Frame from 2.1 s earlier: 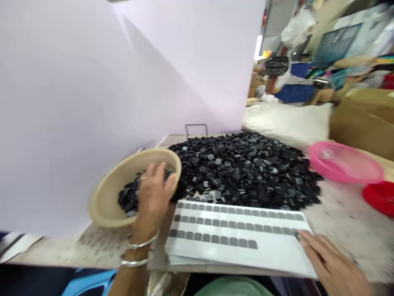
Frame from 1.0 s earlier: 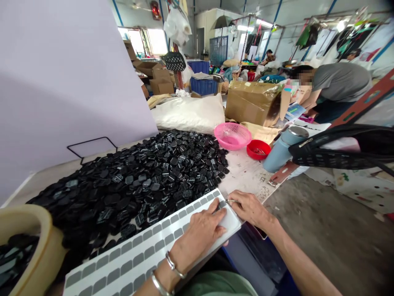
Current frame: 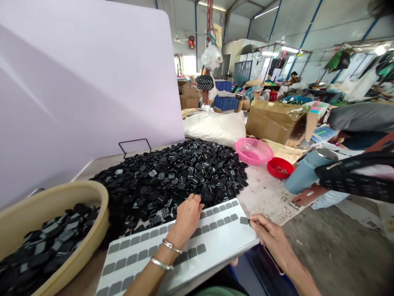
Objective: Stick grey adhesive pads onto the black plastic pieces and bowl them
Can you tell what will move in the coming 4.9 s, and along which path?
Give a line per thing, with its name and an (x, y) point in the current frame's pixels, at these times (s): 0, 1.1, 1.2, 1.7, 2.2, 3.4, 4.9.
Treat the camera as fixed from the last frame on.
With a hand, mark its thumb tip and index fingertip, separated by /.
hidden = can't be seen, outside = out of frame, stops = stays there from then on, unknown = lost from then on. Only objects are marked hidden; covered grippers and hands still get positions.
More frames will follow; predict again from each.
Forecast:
small metal pad-lifting tool: (251, 222) (218, 256) (221, 248) (217, 242) (216, 242) (248, 216) (241, 220)
grey adhesive pad: (244, 220) (217, 262) (218, 250) (211, 240) (211, 242) hidden hidden
black plastic piece: hidden (204, 241) (205, 240) (208, 242) (208, 242) (202, 222) hidden
left hand: (200, 204)/(201, 206) (212, 252)/(211, 233) (214, 250)/(213, 233) (218, 251)/(214, 235) (217, 253)/(214, 235) (212, 222)/(210, 224) (188, 197)/(187, 202)
right hand: (252, 221)/(250, 226) (220, 256)/(210, 242) (223, 247)/(214, 235) (223, 245)/(212, 237) (223, 245)/(212, 240) (254, 219)/(248, 215) (241, 219)/(240, 223)

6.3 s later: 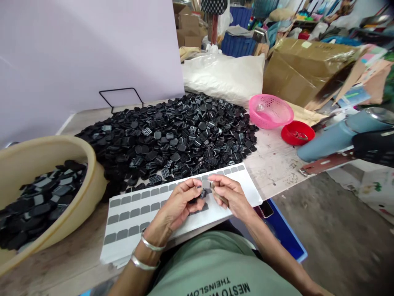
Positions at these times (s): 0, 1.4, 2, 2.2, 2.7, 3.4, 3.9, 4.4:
small metal pad-lifting tool: (212, 187) (255, 225) (242, 229) (240, 228) (260, 197) (247, 166) hidden hidden
grey adhesive pad: (206, 185) (246, 219) (232, 224) (231, 224) hidden hidden hidden hidden
black plastic piece: (202, 193) (243, 225) (232, 226) (231, 226) (205, 201) hidden hidden hidden
left hand: (206, 189)/(204, 188) (250, 241)/(247, 221) (239, 240)/(237, 219) (241, 238)/(236, 218) (220, 202)/(219, 200) (236, 183)/(247, 176) (238, 184)/(242, 180) unknown
right hand: (216, 190)/(209, 180) (262, 228)/(252, 216) (249, 233)/(236, 224) (248, 231)/(234, 221) (267, 202)/(254, 194) (252, 166)/(247, 167) (248, 166)/(245, 167) (253, 162)/(252, 165)

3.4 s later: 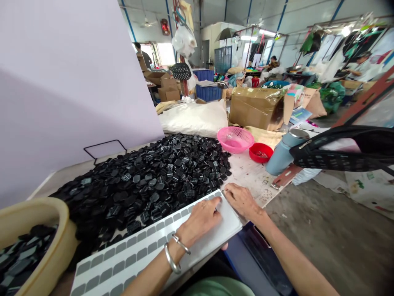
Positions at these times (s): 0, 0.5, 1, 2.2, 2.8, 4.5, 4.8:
small metal pad-lifting tool: (223, 192) hidden hidden hidden (200, 250) (221, 205) (221, 199)
grey adhesive pad: (218, 193) hidden hidden (196, 277) (192, 250) hidden hidden
right hand: (227, 191)/(224, 193) (224, 192)/(223, 194) (223, 188)/(225, 191) (204, 274)/(191, 247) (208, 251)/(194, 244) (226, 208)/(222, 202) (226, 198)/(223, 199)

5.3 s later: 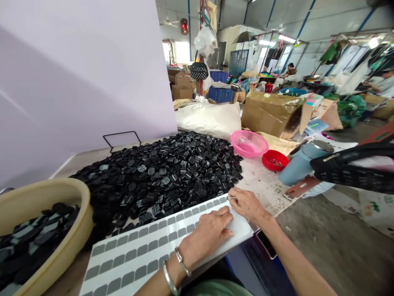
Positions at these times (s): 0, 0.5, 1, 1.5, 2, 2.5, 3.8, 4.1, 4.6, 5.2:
small metal pad-lifting tool: (229, 197) (238, 203) (249, 211) (229, 225) (216, 265) (213, 245) (228, 213) (226, 214) (232, 226) (210, 241)
grey adhesive pad: (223, 199) (228, 199) (243, 208) (222, 223) (212, 268) (205, 241) hidden hidden hidden hidden
black plastic piece: hidden hidden hidden (204, 213) (202, 243) (204, 246) hidden hidden hidden hidden
grey adhesive pad: (222, 215) (222, 215) (222, 215) (222, 215) (222, 215) (222, 215) (222, 215) (222, 215) (227, 227) (205, 243)
left hand: (232, 234)/(231, 228) (232, 235)/(233, 227) (204, 195)/(207, 190) (210, 220)/(206, 210) (211, 257)/(209, 235) (213, 258)/(209, 237) (215, 214)/(220, 218) (215, 215)/(222, 217) (188, 206)/(191, 201) (183, 205)/(179, 209)
right hand: (233, 198)/(231, 201) (232, 198)/(236, 203) (250, 213)/(247, 213) (232, 228)/(225, 217) (220, 265)/(206, 245) (220, 247)/(208, 240) (232, 213)/(232, 216) (229, 213)/(229, 215) (234, 226)/(236, 231) (211, 239)/(203, 221)

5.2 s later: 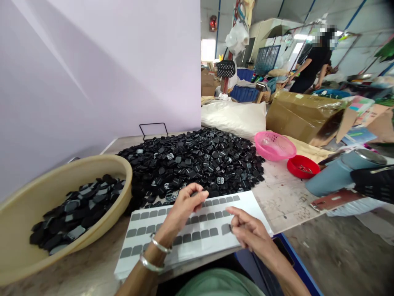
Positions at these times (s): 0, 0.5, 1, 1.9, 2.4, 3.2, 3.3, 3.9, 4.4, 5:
small metal pad-lifting tool: (231, 228) (227, 241) (230, 224) (232, 224) (239, 210) (250, 218) (247, 218) (242, 222) (219, 239) (226, 226)
grey adhesive pad: (226, 229) (221, 243) (222, 222) hidden hidden hidden hidden hidden hidden hidden
grey adhesive pad: (233, 211) (233, 211) (233, 211) (233, 211) (233, 211) (244, 219) (242, 219) (236, 222) (215, 244) (218, 227)
black plastic piece: hidden hidden hidden hidden hidden hidden hidden hidden (204, 217) (216, 229)
left hand: (208, 192)/(203, 195) (225, 229)/(222, 216) (229, 234)/(226, 218) (217, 214)/(216, 219) (232, 201)/(232, 207) (113, 176)/(113, 172) (105, 177)/(96, 171) (176, 198)/(175, 199) (212, 224)/(210, 211) (225, 239)/(221, 223)
right hand: (233, 226)/(225, 209) (229, 239)/(218, 219) (236, 227)/(225, 220) (241, 226)/(233, 223) (243, 210)/(241, 212) (251, 219)/(248, 219) (248, 219)/(245, 220) (243, 221)/(240, 223) (220, 240)/(211, 222) (231, 230)/(223, 223)

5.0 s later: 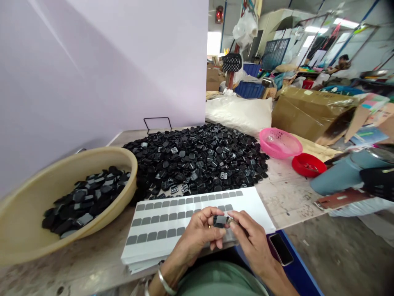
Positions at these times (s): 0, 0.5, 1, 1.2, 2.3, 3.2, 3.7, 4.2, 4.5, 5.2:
small metal pad-lifting tool: (229, 220) (226, 223) (225, 225) (246, 209) (243, 217) (225, 239) (233, 224) (230, 224) (229, 225) (252, 200)
black plastic piece: (219, 221) (219, 223) (210, 220) hidden hidden hidden hidden hidden hidden hidden
grey adhesive pad: (229, 207) (229, 207) (229, 207) (229, 207) (238, 217) (221, 243) (227, 224) (223, 223) (222, 224) hidden
black plastic piece: hidden hidden hidden hidden hidden (218, 221) (218, 221) (223, 225) (222, 225) (208, 200)
left hand: (228, 231)/(224, 216) (228, 233)/(223, 218) (220, 218)/(219, 222) (212, 203)/(212, 205) (187, 189)/(184, 188) (221, 226)/(223, 216) (225, 232)/(224, 215) (227, 236)/(226, 218) (226, 235)/(226, 218) (217, 201)/(218, 204)
right hand: (234, 223)/(226, 216) (232, 227)/(222, 220) (235, 226)/(226, 224) (249, 211)/(243, 208) (242, 215)/(242, 221) (226, 239)/(216, 220) (235, 227)/(226, 216) (234, 228)/(225, 220) (234, 229)/(224, 222) (255, 204)/(250, 200)

